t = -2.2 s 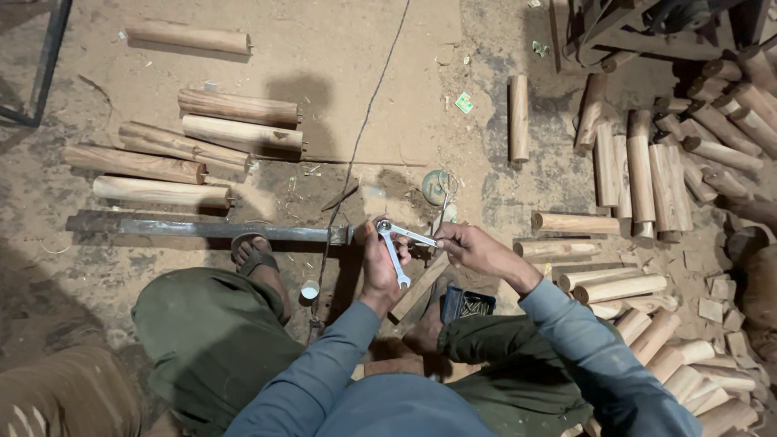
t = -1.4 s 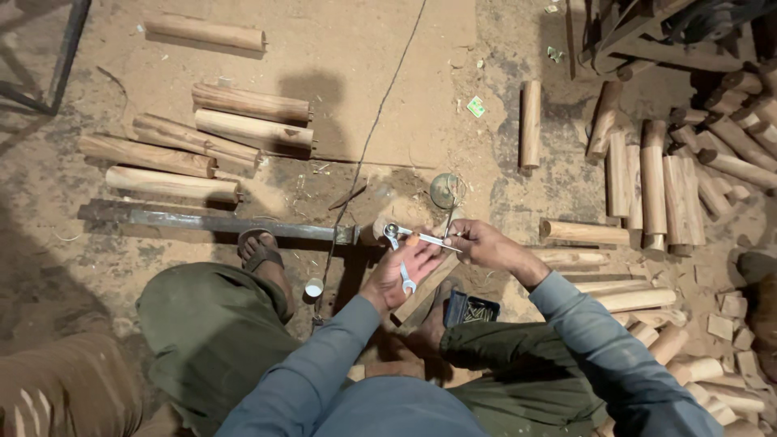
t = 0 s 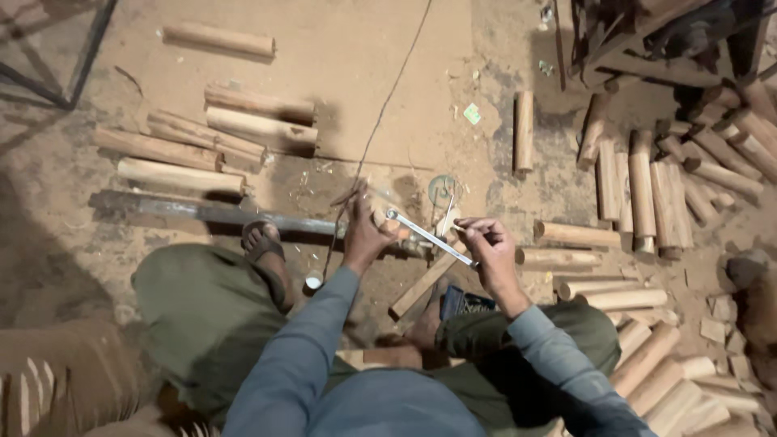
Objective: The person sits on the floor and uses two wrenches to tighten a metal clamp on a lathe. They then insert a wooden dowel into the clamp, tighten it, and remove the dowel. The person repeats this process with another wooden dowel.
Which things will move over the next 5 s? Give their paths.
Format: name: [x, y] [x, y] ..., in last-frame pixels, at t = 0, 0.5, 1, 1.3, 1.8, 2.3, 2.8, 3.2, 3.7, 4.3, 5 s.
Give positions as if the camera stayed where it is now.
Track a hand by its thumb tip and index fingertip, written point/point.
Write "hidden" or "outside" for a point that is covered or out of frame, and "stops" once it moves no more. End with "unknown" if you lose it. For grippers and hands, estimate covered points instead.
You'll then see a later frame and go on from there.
long silver ring wrench: [433, 240] [344, 214] [399, 248] [391, 250] [377, 255] [438, 218] [436, 228] [434, 236] [416, 244] [390, 256] [439, 228]
left hand: [396, 230]/[362, 186] [404, 228]/[382, 203] [407, 218]/[384, 200] [405, 223]/[375, 196] [406, 228]/[384, 204] [401, 232]/[384, 206] [403, 222]/[382, 199] [403, 230]/[384, 205] [414, 229]/[393, 206] [412, 229]/[392, 209] [406, 225]/[392, 204]
right hand: [472, 232]/[473, 231] [264, 212]/[251, 201] [394, 278]/[386, 280] [328, 129]/[311, 116] [343, 311]/[324, 297] [480, 203]/[467, 194] [285, 188]/[267, 174] [487, 247]/[477, 230] [296, 184]/[290, 180] [375, 309]/[363, 289] [477, 233]/[476, 237]

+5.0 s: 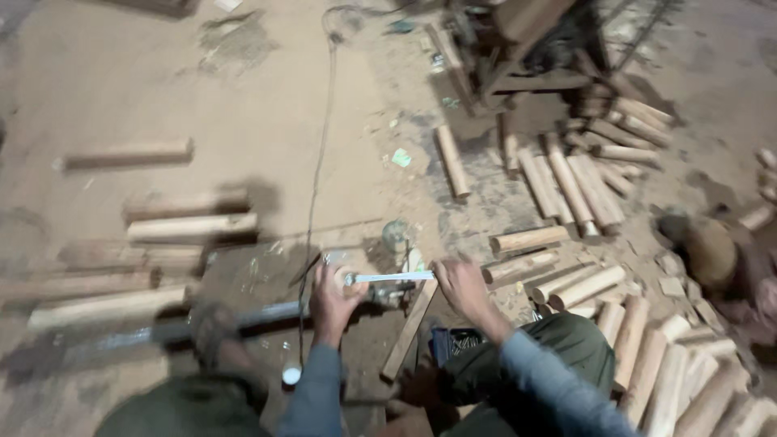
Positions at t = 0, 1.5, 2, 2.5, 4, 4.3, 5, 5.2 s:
long silver ring wrench: [399, 277] [358, 316] [346, 233] [342, 316] [374, 238] [376, 308] [345, 312] [300, 301]
right hand: [438, 272]/[439, 275] [360, 375]/[358, 339] [316, 183]/[312, 179] [322, 379]/[295, 367] [382, 197]/[383, 204] [393, 344]/[387, 354] [315, 398]/[302, 387] [227, 349]/[198, 338]

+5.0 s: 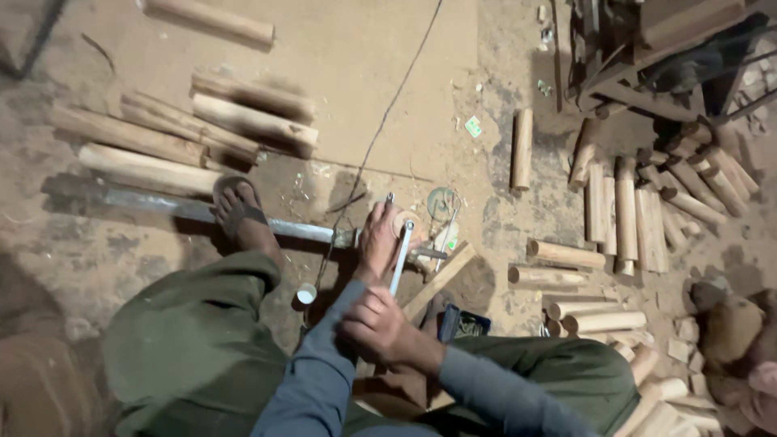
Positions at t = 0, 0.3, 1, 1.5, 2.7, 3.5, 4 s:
short silver open-ended wrench: [390, 200] [382, 205] [374, 223] [364, 287] [398, 270] [405, 283] [394, 271]
long silver ring wrench: [397, 271] [357, 245] [357, 251] [463, 288] [400, 322] [363, 295] [392, 307]
left hand: [418, 240]/[398, 212] [414, 239]/[403, 222] [400, 262]/[380, 237] [367, 274]/[370, 273] [363, 239]/[404, 261] [386, 264]/[412, 280] [419, 272]/[399, 291]
right hand: [347, 343]/[338, 329] [275, 270]/[252, 251] [344, 255]/[337, 249] [436, 309]/[428, 300] [400, 333]/[388, 336] [359, 296]/[341, 305] [386, 311]/[379, 327]

